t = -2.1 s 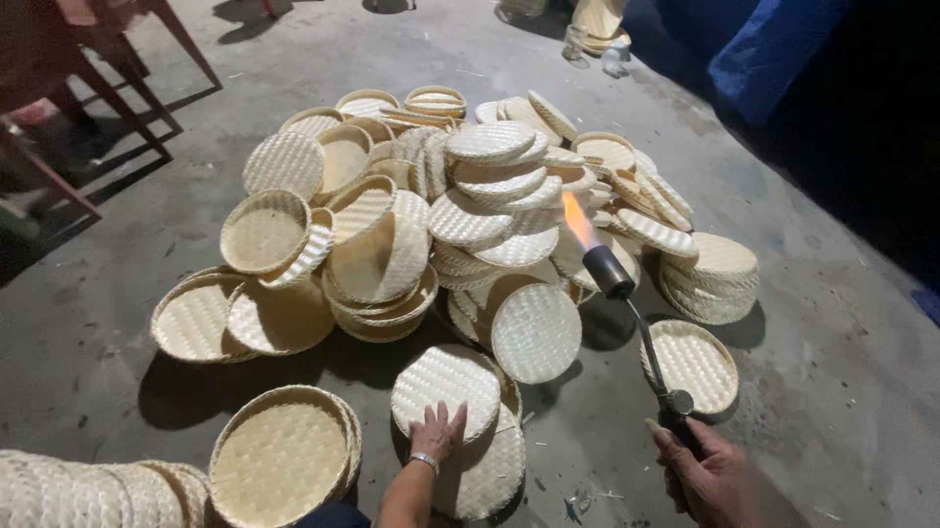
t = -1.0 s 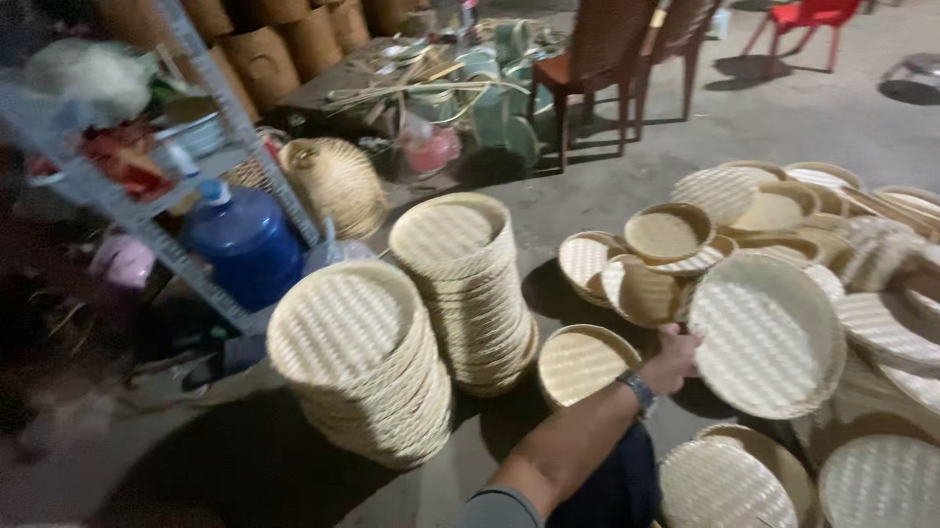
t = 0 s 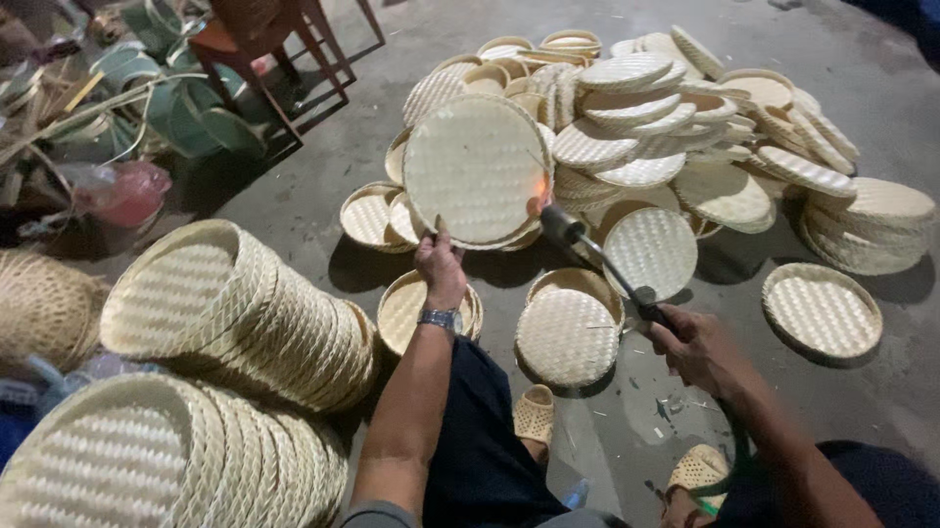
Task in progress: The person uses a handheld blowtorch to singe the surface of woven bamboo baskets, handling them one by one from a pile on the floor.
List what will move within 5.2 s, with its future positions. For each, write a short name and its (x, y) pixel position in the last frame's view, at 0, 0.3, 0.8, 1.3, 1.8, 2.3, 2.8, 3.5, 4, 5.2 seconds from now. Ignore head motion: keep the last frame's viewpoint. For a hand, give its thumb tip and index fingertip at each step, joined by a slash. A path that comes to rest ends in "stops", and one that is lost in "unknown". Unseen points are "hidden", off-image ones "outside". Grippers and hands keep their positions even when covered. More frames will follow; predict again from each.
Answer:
handheld gas blowtorch: (614, 273) (627, 269) (640, 255) (655, 247) (662, 240) (628, 232) (598, 246) (625, 294) (733, 215) (611, 320)
round woven bamboo basket: (476, 170) (483, 177) (496, 185) (512, 199) (525, 219) (538, 234) (548, 225) (521, 194) (597, 221) (506, 191)
left hand: (441, 219)/(444, 220) (440, 218)/(446, 227) (446, 213)/(451, 225) (453, 217)/(459, 212) (467, 219)/(462, 210) (482, 222)/(477, 211) (489, 222)/(488, 208) (461, 219)/(460, 212) (554, 300)/(555, 292) (446, 223)/(453, 212)
right hand: (652, 324)/(647, 330) (659, 320)/(661, 330) (670, 304)/(670, 314) (681, 297)/(685, 316) (687, 291)/(693, 315) (666, 286)/(653, 288) (640, 307)/(630, 303) (667, 345)/(660, 348) (685, 274)/(691, 290) (662, 374)/(657, 384)

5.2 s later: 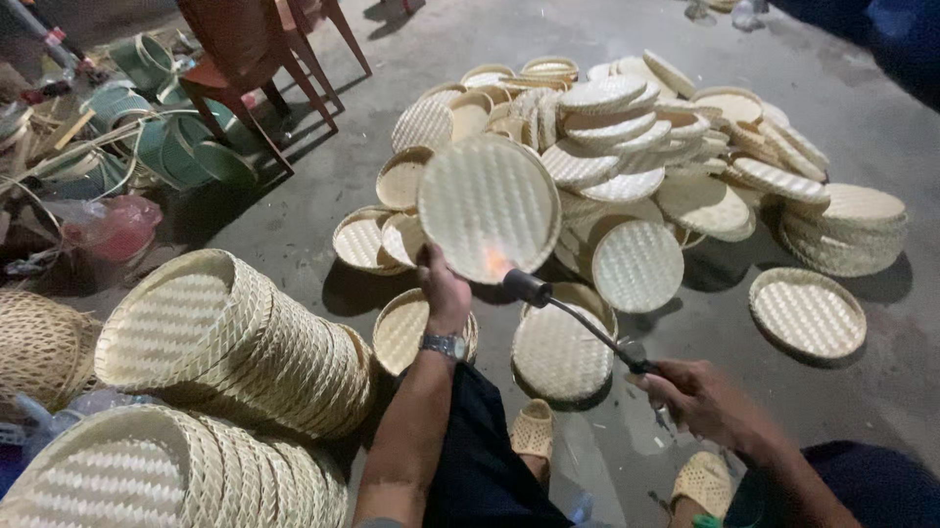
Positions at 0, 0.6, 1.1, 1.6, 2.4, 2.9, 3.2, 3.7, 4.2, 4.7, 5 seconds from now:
handheld gas blowtorch: (595, 327) (613, 307) (642, 306) (658, 285) (744, 244) (723, 265) (725, 247) (648, 271) (617, 285) (630, 269) (610, 292)
round woven bamboo basket: (489, 208) (478, 212) (499, 231) (511, 256) (614, 311) (631, 334) (643, 313) (551, 255) (551, 245) (545, 247) (537, 235)
left hand: (432, 241)/(440, 230) (417, 240)/(423, 230) (429, 220)/(438, 229) (449, 224)/(452, 227) (530, 272)/(537, 263) (608, 375)/(610, 330) (604, 345)/(603, 338) (499, 251)/(510, 242) (485, 252)/(501, 245) (483, 252)/(496, 242) (474, 250)/(487, 236)
right hand: (646, 377)/(643, 387) (664, 358)/(662, 371) (691, 355)/(696, 383) (697, 331)/(712, 366) (727, 291)/(724, 319) (709, 314)/(714, 325) (724, 295)/(717, 322) (677, 336)/(676, 352) (670, 345)/(663, 360) (664, 332)/(671, 363) (652, 351)/(657, 376)

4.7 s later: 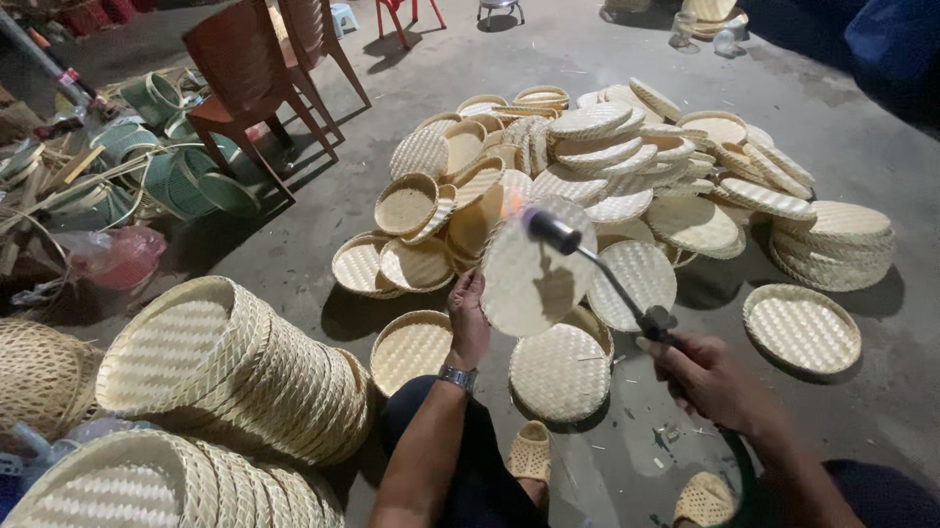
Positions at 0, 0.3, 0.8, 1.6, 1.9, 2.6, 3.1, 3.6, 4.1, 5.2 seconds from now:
handheld gas blowtorch: (618, 286) (600, 310) (600, 327) (657, 310) (662, 311) (602, 325) (640, 303) (654, 273) (666, 246) (759, 228)
round woven bamboo basket: (538, 267) (530, 256) (481, 237) (493, 235) (502, 258) (526, 265) (469, 258) (420, 339) (419, 351) (416, 352)
round woven bamboo basket: (560, 373) (560, 373) (560, 373) (560, 373) (560, 373) (560, 373) (560, 373) (560, 373) (560, 373) (588, 267)
left hand: (477, 274)/(490, 264) (468, 272)/(480, 258) (422, 264)/(437, 248) (425, 257)/(441, 239) (428, 250)/(448, 242) (462, 257)/(475, 249) (454, 279)/(457, 276) (432, 356)/(436, 358) (441, 365)/(433, 337) (558, 352)/(508, 332)
right hand: (654, 347)/(663, 378) (643, 367)/(650, 392) (653, 392)/(644, 392) (696, 368)/(702, 393) (707, 358)/(715, 390) (649, 366)/(645, 374) (692, 365)/(690, 378) unknown

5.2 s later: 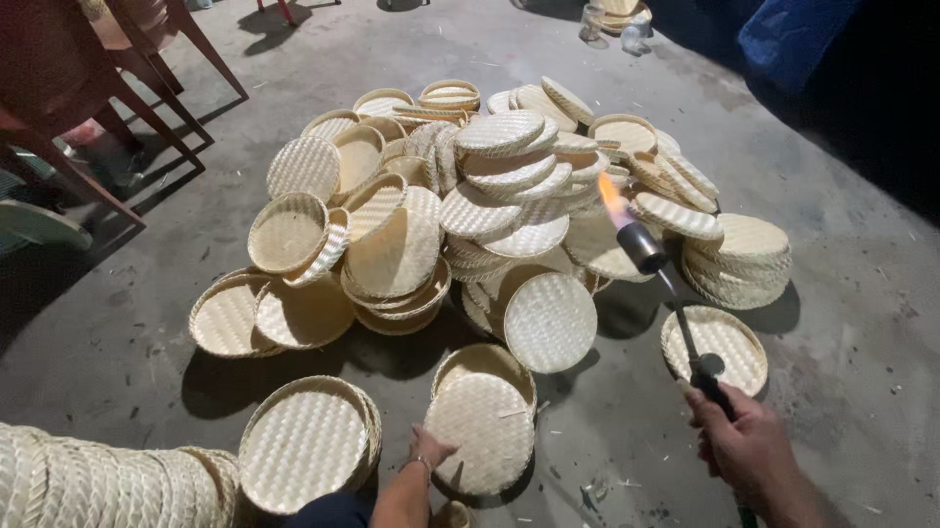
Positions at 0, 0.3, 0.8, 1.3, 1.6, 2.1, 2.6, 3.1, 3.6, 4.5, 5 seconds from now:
handheld gas blowtorch: (683, 326) (658, 315) (640, 322) (632, 317) (638, 325) (625, 325) (625, 340) (551, 386) (582, 397) (508, 410) (567, 424)
round woven bamboo basket: (479, 433) (487, 430) (511, 434) (520, 424) (516, 424) (509, 409) (458, 324) (431, 332) (421, 311) (430, 306) (423, 297)
left hand: (467, 442)/(409, 415) (469, 432)/(419, 426) (478, 428)/(483, 439) (476, 412)/(475, 419) (495, 431)/(498, 436) (483, 393)/(479, 396) (433, 319)/(428, 332) (342, 336)/(357, 340) (313, 335)/(343, 325) (322, 339)/(353, 327) (306, 333)/(337, 312)
right hand: (690, 392)/(694, 411) (670, 388)/(674, 403) (659, 393)/(656, 401) (646, 387)/(648, 397) (655, 399)/(654, 407) (648, 397)/(645, 401) (644, 408)/(652, 432) (598, 479)/(594, 493) (616, 487)/(618, 513) (567, 494)/(561, 513) (588, 520)/outside

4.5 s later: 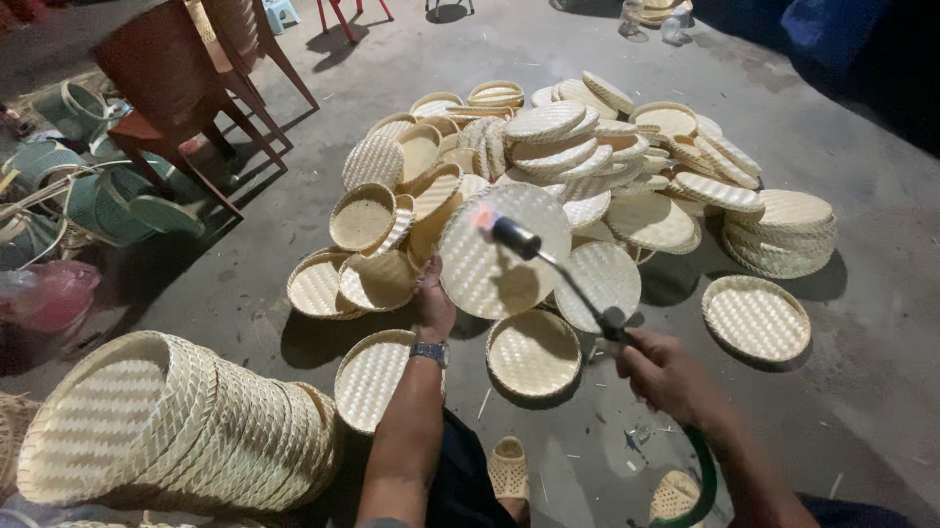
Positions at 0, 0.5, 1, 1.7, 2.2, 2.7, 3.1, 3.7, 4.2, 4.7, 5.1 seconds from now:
handheld gas blowtorch: (579, 292) (624, 306) (583, 346) (569, 286) (561, 328) (590, 346) (595, 307) (621, 294) (615, 257) (544, 257) (617, 298)
round woven bamboo basket: (504, 251) (497, 244) (467, 230) (508, 260) (500, 258) (482, 257) (465, 259) (462, 239) (496, 250) (516, 256) (491, 251)
left hand: (434, 257)/(452, 255) (421, 255)/(439, 244) (399, 259)/(412, 242) (443, 256)/(459, 255) (452, 262)/(463, 245) (436, 263)/(447, 246) (481, 285)/(481, 273) (491, 314)/(500, 289) (514, 332)/(522, 313) (532, 339)/(527, 337) (521, 335)/(526, 320)
right hand: (625, 346)/(621, 363) (641, 370)/(644, 398) (615, 403)/(622, 430) (607, 346)/(594, 346) (607, 379)/(612, 398) (636, 390)/(643, 412) (646, 376)/(642, 383) (664, 360)/(654, 362) (661, 320)/(653, 335) (580, 304)/(575, 308) (648, 361)/(651, 384)

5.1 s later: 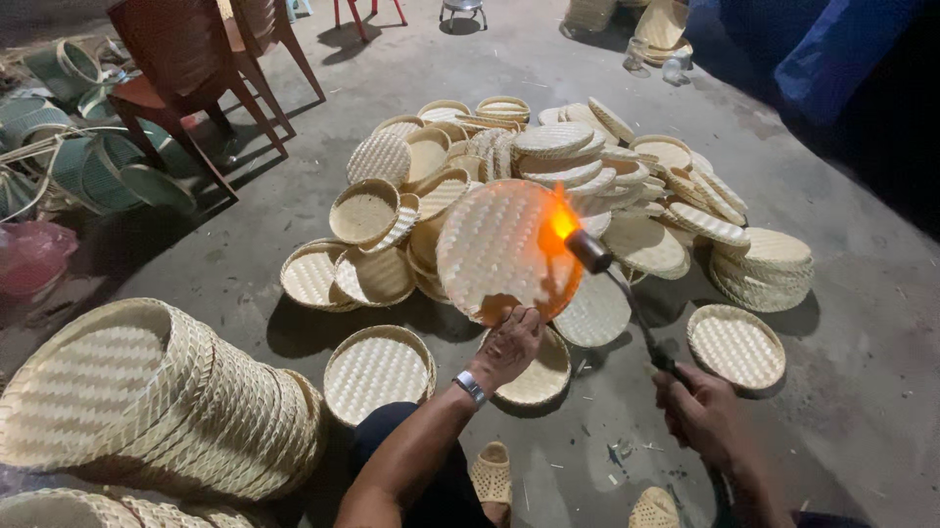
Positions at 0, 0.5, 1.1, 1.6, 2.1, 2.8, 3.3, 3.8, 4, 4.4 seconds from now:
handheld gas blowtorch: (633, 308) (648, 258) (674, 260) (663, 275) (575, 318) (571, 332) (598, 305) (616, 285) (620, 284) (614, 269)
round woven bamboo basket: (508, 254) (539, 281) (584, 339) (553, 286) (495, 235) (462, 216) (466, 224) (479, 236) (485, 245) (497, 257)
left hand: (531, 338)/(536, 323) (572, 373)/(582, 343) (497, 300)/(510, 294) (485, 288)/(495, 280) (455, 278)/(450, 265) (427, 271)/(420, 263) (428, 274)/(418, 264) (434, 273)/(429, 261) (436, 273)/(433, 261) (445, 283)/(445, 268)
right hand: (660, 370)/(660, 392) (615, 321)/(624, 330) (670, 327)/(670, 332) (671, 339)/(667, 355) (609, 380)/(603, 388) (613, 381)/(606, 385) (630, 351)/(628, 364) (644, 337)/(649, 358) (648, 335)/(652, 356) (641, 323)/(635, 332)

